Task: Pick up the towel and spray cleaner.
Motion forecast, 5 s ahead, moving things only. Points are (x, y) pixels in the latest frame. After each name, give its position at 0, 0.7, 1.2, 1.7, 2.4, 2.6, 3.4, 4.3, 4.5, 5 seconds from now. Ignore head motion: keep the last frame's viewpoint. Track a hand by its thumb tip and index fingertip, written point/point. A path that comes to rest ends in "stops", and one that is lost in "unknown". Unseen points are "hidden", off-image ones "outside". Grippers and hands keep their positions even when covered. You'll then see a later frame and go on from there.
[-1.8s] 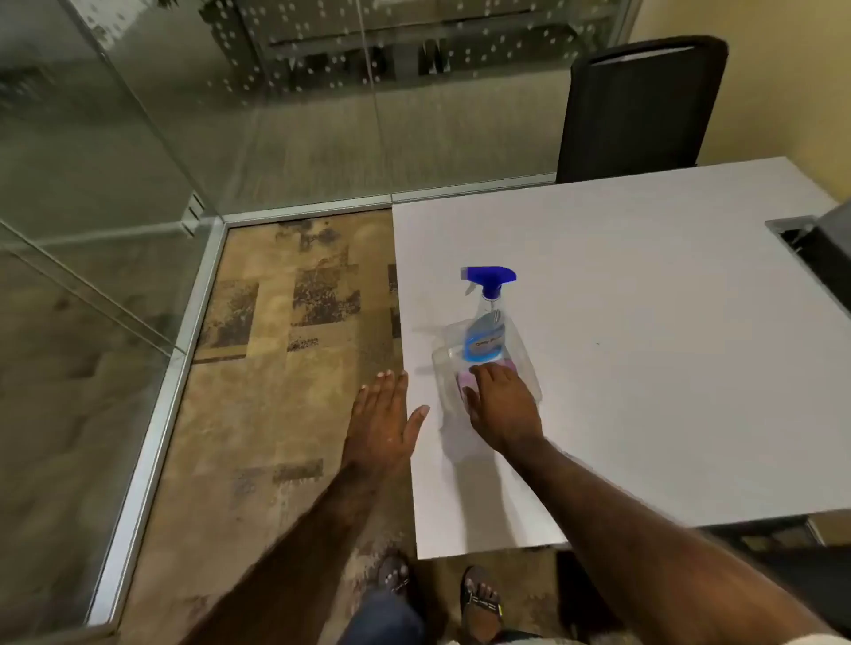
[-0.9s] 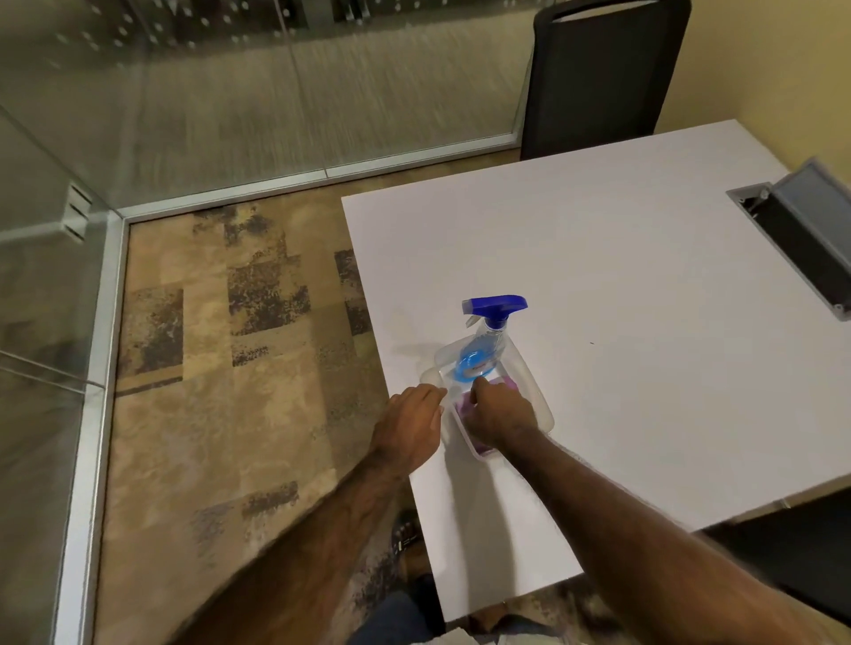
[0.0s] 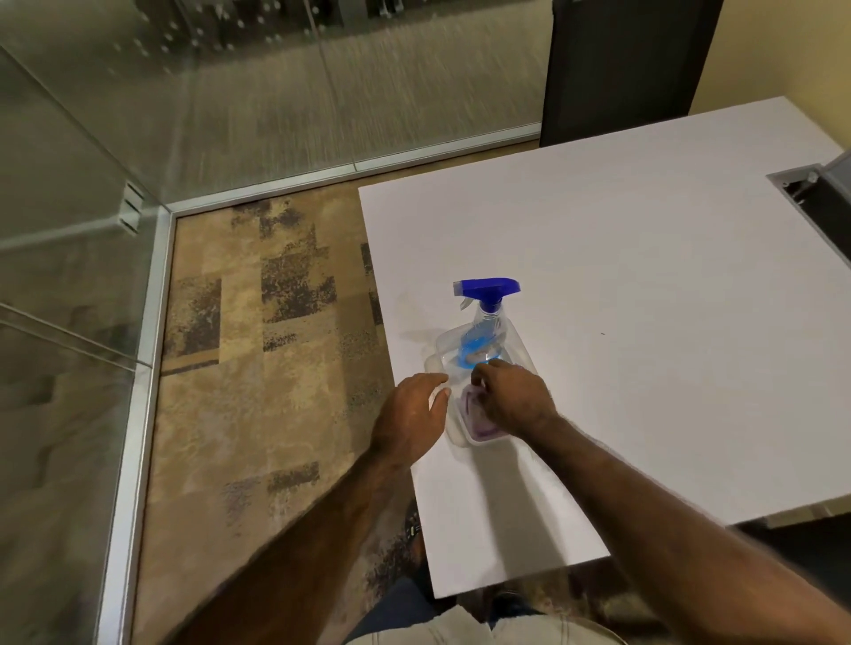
purple stained towel: (476, 415) (491, 389) (443, 412) (421, 396) (367, 382) (361, 380) (340, 365) (330, 353) (333, 358) (330, 381)
spray bottle with blue nozzle: (484, 328) (484, 328) (484, 328) (484, 328) (478, 323) (471, 325) (477, 363) (478, 373) (484, 351) (481, 329)
left hand: (447, 391)/(442, 376) (481, 373)/(478, 363) (398, 395)/(409, 403) (417, 423)/(423, 402) (349, 371)/(367, 358) (329, 356)/(357, 347) (290, 341)/(335, 334) (264, 337)/(306, 320) (268, 343)/(308, 327) (266, 361)/(305, 344)
right hand: (472, 385)/(476, 380) (489, 396)/(496, 360) (479, 385)/(477, 372) (416, 355)/(415, 338) (455, 309)/(474, 274) (449, 308)/(453, 289) (389, 340)/(409, 335) (398, 379)/(430, 371) (434, 350)/(438, 336) (458, 313)/(453, 297)

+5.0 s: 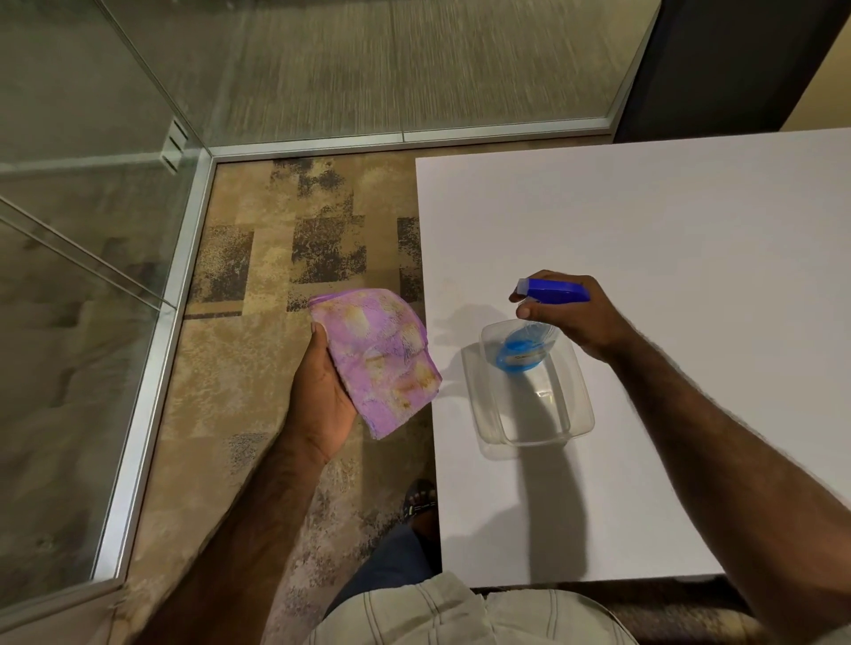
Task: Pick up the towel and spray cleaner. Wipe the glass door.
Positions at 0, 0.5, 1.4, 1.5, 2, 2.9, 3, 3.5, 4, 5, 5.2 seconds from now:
purple stained towel: (378, 358) (389, 370) (427, 513) (389, 548) outside outside outside outside outside hidden hidden
left hand: (317, 327)/(357, 314) (323, 341)/(366, 326) (356, 480)/(410, 453) (306, 524)/(363, 487) outside outside outside outside unknown
right hand: (524, 309)/(518, 290) (534, 313)/(537, 268) (478, 516)/(456, 455) (419, 546)/(400, 482) outside outside outside outside outside unknown

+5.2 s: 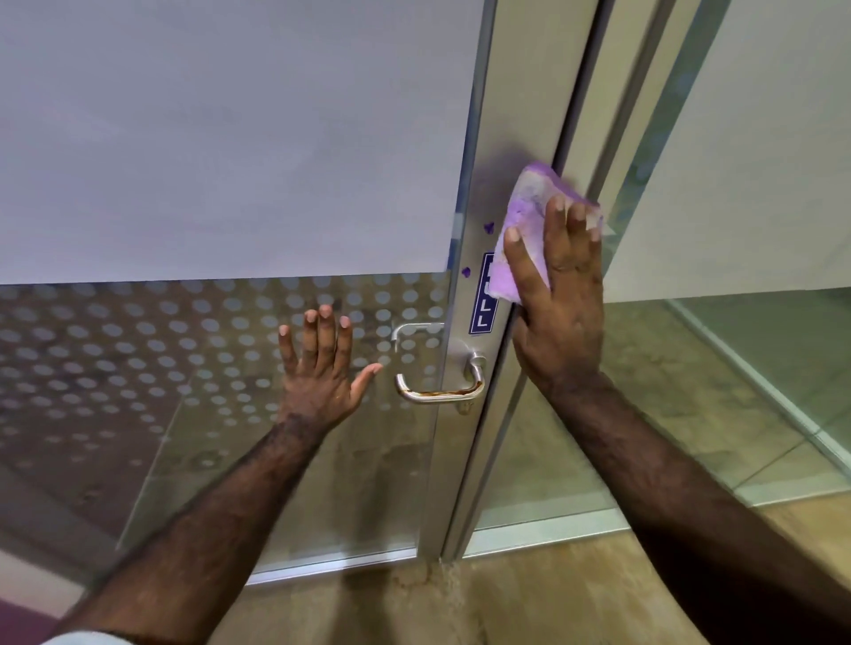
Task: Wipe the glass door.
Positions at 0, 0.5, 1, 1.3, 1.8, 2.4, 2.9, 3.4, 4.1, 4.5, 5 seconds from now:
purple stained towel: (535, 233) (483, 273) (514, 191) (492, 289) (518, 181) (481, 305) (511, 196) (491, 284) (494, 267) (469, 314) (538, 127)
right hand: (543, 274)/(525, 226) (480, 329)/(476, 283) (518, 245)/(513, 189) (498, 346)/(486, 289) (528, 251)/(512, 177) (491, 347)/(476, 323) (491, 231)/(500, 214) (491, 336)/(477, 276) (479, 313)/(488, 266) (485, 340)/(458, 307) (527, 165)/(543, 108)

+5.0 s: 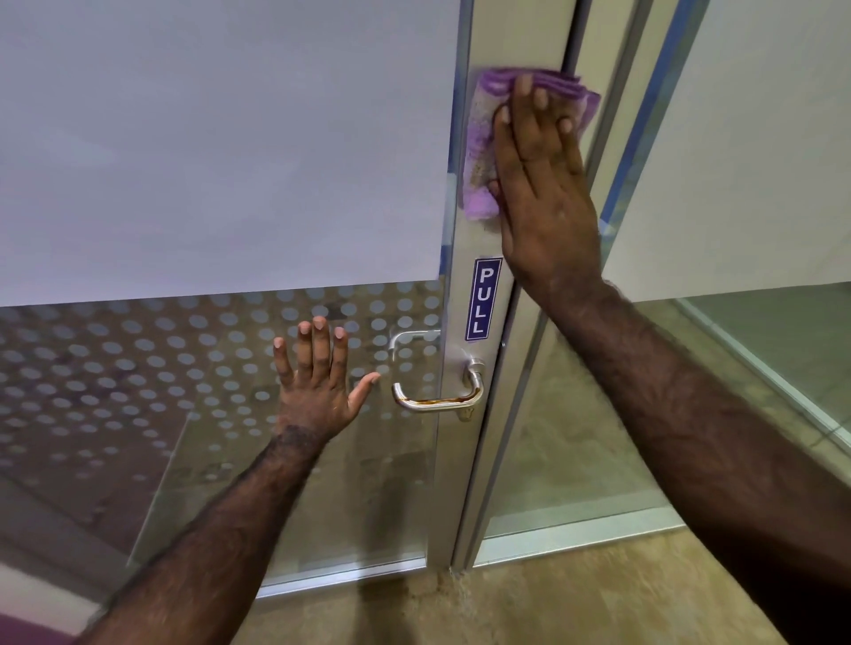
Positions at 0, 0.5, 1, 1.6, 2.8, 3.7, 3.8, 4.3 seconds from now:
purple stained towel: (523, 133) (468, 319) (520, 129) (489, 299) (515, 401) (512, 522) (511, 530) (515, 558)
left hand: (371, 369)/(328, 323) (371, 369)/(328, 323) (371, 369)/(328, 323) (371, 373)/(329, 323) (490, 439)/(491, 386) (485, 547)/(493, 484) (476, 548)/(487, 493) (475, 543)/(471, 488)
right hand: (513, 170)/(526, 114) (479, 349)/(458, 308) (511, 175)/(522, 119) (504, 335)/(488, 287) (513, 381)/(566, 342) (528, 530)/(525, 480) (534, 537)/(529, 492) (548, 518)/(542, 489)

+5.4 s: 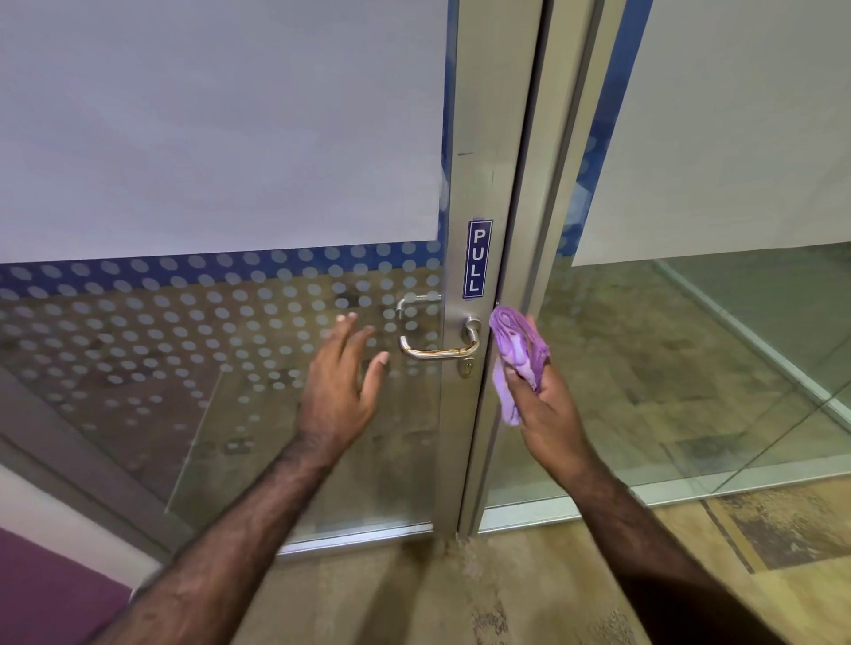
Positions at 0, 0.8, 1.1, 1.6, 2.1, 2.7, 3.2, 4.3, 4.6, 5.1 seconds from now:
purple stained towel: (517, 356) (445, 340) (445, 344) (418, 344) (462, 347) (425, 345) (439, 352) (420, 348) (472, 351) (440, 349)
left hand: (380, 357)/(365, 332) (326, 327)/(301, 286) (331, 324)/(301, 284) stops
right hand: (504, 372)/(511, 329) (452, 356)/(450, 317) (458, 355)/(451, 321) (404, 360)/(400, 323) (475, 357)/(447, 341) (418, 358)/(395, 336) (452, 362)/(427, 343) (431, 370)/(411, 333) (496, 360)/(469, 331) (446, 358)/(427, 330)

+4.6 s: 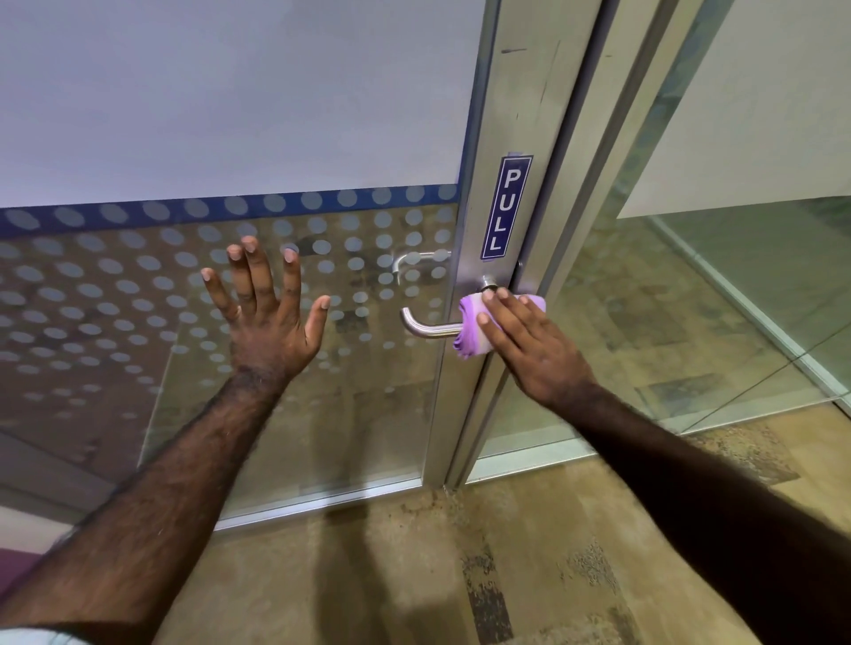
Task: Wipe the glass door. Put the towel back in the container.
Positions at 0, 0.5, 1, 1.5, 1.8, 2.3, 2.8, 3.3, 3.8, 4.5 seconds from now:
purple stained towel: (489, 323) (453, 324) (405, 333) (497, 328) (545, 368) (735, 520) outside outside hidden hidden
left hand: (319, 291)/(273, 245) (319, 292)/(274, 244) (317, 293)/(273, 246) (357, 314)/(328, 274) (517, 430)/(503, 373) (713, 517)/(705, 514) outside outside unknown
right hand: (516, 333)/(490, 301) (461, 334)/(437, 300) (406, 346)/(376, 313) (501, 342)/(517, 293) (562, 361)/(567, 331) (762, 531)/(740, 489) outside outside unknown

